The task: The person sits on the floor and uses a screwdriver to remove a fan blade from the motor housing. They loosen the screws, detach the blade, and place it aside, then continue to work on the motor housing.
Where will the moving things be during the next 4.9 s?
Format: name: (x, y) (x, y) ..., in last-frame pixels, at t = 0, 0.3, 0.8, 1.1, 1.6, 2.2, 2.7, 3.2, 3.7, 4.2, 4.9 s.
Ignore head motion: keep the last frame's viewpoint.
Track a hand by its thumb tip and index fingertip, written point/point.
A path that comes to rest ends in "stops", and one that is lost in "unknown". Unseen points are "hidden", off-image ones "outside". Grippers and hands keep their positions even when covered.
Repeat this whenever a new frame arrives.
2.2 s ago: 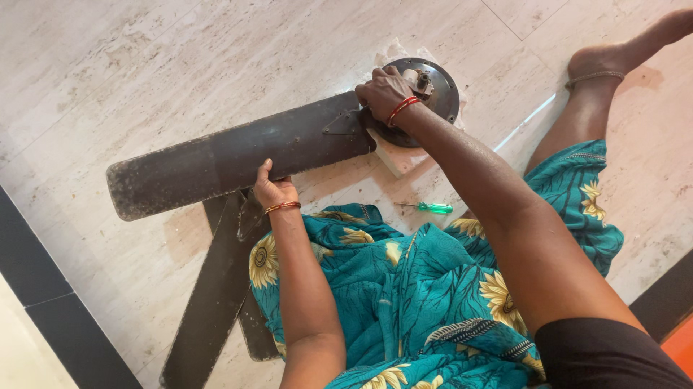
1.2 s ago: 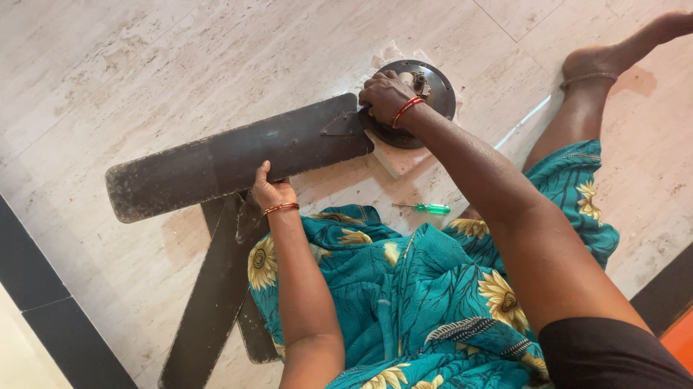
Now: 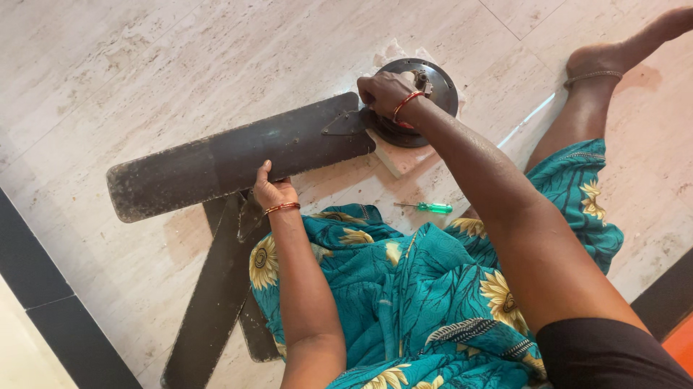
dark ceiling fan blade: (240, 158) (240, 158) (240, 162) (240, 162) (239, 163) (242, 164) (250, 171) stops
left hand: (267, 163)/(262, 161) (267, 163)/(263, 161) (269, 165)/(264, 164) (269, 165)/(264, 165) (269, 166)/(265, 166) (268, 168)/(265, 167) (274, 174)/(270, 172) stops
right hand: (374, 104)/(369, 99) (378, 104)/(372, 101) (376, 104)/(371, 100) (373, 103)/(369, 99) (366, 90)/(368, 80) (365, 88)/(369, 77) (369, 65)/(378, 57) (377, 99)/(373, 94) (375, 105)/(373, 99) (374, 107)/(370, 101) (367, 104)/(373, 100)

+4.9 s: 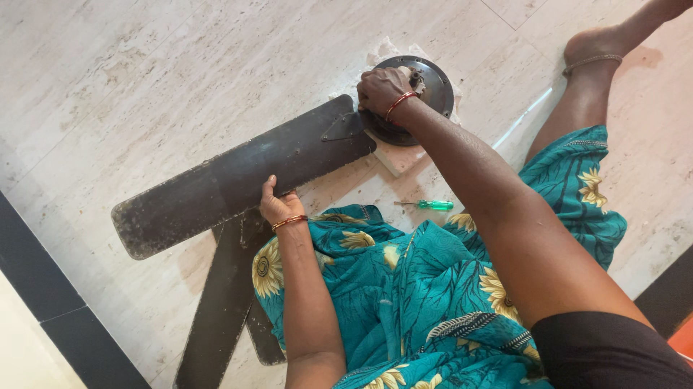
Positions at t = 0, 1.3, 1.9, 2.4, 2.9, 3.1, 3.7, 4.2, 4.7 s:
right hand: (360, 104)/(367, 100) (365, 117)/(367, 105) (364, 111)/(365, 103) (362, 107)/(365, 101) (361, 93)/(357, 90) (356, 145)/(356, 146) (373, 105)/(368, 100) (370, 111)/(367, 106) (370, 105)/(365, 107)

